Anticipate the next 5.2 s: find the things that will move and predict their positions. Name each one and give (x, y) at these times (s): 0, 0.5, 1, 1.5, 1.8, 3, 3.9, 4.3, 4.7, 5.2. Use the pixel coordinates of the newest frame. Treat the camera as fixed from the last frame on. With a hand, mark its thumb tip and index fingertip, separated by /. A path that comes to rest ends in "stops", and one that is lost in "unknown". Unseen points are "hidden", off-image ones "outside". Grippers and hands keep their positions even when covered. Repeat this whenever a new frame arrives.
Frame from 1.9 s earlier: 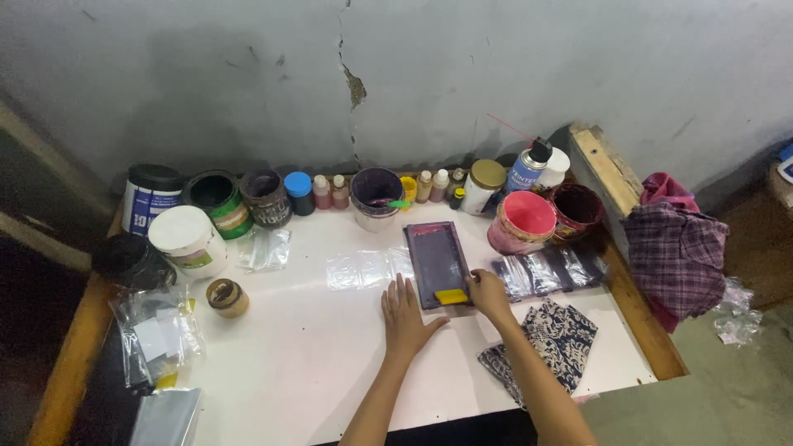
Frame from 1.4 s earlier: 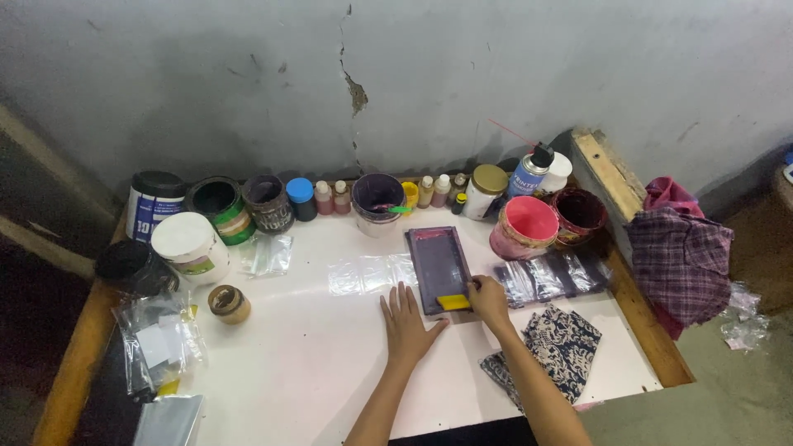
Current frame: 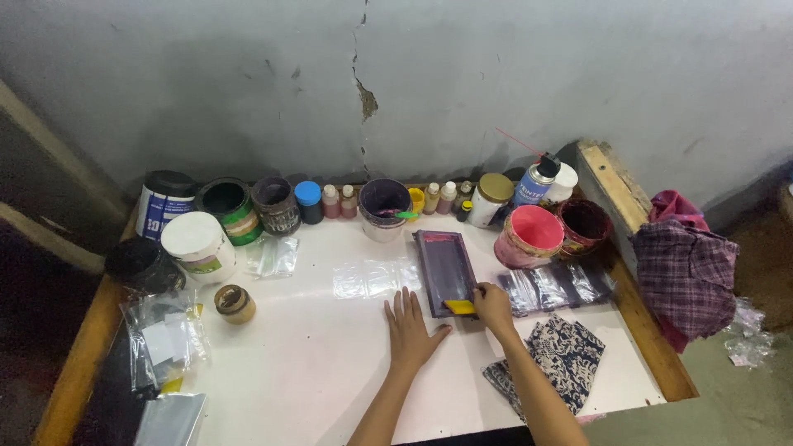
small purple screen-printing frame: (447, 273) (454, 262) (429, 276) (409, 280) stops
yellow squeegee: (460, 306) (467, 298) (442, 311) (416, 314) stops
navy and cream patterned cloth: (553, 363) (553, 363) (553, 363) (553, 363) (553, 363) (487, 373) (477, 352) stops
left hand: (452, 325)/(412, 290) (452, 326)/(411, 290) (432, 328)/(398, 293) (393, 313)/(380, 300) (399, 312)/(386, 299) (403, 320)/(386, 299) stops
right hand: (476, 289)/(476, 286) (481, 284)/(481, 282) (459, 294)/(458, 290) (448, 311)/(446, 295) (452, 315)/(454, 296) (469, 332)/(466, 316) (463, 312)/(449, 288) (462, 313)/(447, 290) (461, 306)/(460, 290) (459, 308)/(449, 291)

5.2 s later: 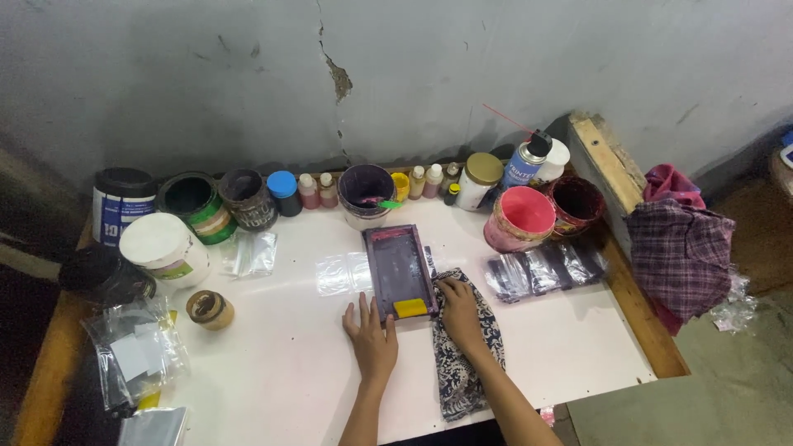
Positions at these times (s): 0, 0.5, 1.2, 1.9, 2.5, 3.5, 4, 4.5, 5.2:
yellow squeegee: (410, 307) (410, 307) (411, 306) (410, 303) (407, 302) (402, 249) (410, 288) (404, 258) (399, 273)
navy and cream patterned cloth: (468, 343) (472, 359) stops
left hand: (390, 317)/(372, 297) (390, 317)/(373, 297) (417, 325)/(372, 277) (409, 312)/(376, 274) stops
right hand: (449, 298)/(438, 280) (454, 312)/(442, 297) (445, 321)/(448, 306) (434, 315)/(438, 291) (405, 313)/(399, 301) (406, 252)/(400, 250) (416, 295)/(407, 292) (402, 260)/(399, 257) (397, 282)/(393, 275)

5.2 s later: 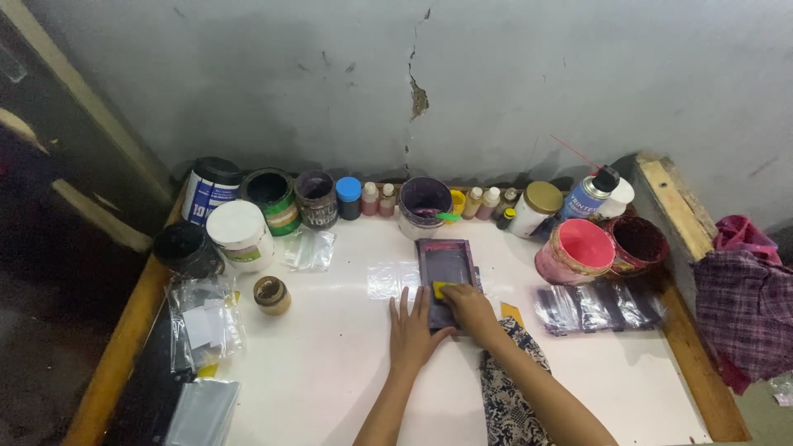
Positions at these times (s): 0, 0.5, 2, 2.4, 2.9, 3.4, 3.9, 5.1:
yellow squeegee: (445, 289) (445, 298) (445, 300) (454, 275) (443, 280) (446, 266) stops
right hand: (443, 297)/(439, 289) (449, 307)/(440, 298) (453, 310)/(440, 297) (454, 281)/(453, 278) (443, 283)/(443, 290) (446, 272)/(453, 274) (454, 275)/(444, 273) (449, 270)/(444, 269)

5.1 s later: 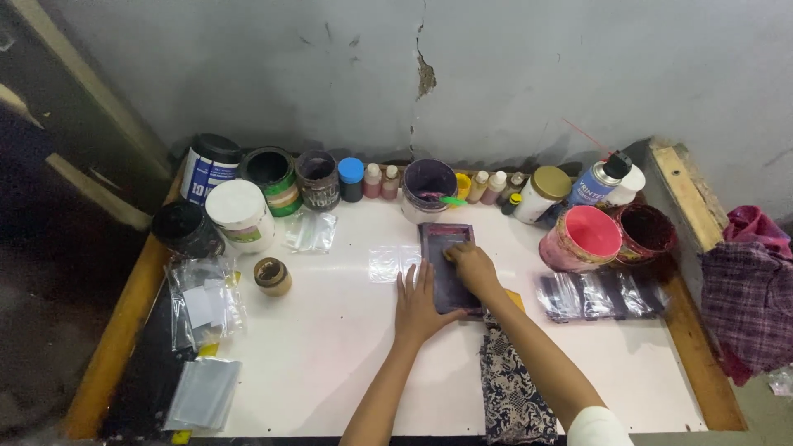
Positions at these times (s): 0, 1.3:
right hand: (452, 255)/(447, 254) (441, 242)/(435, 241)

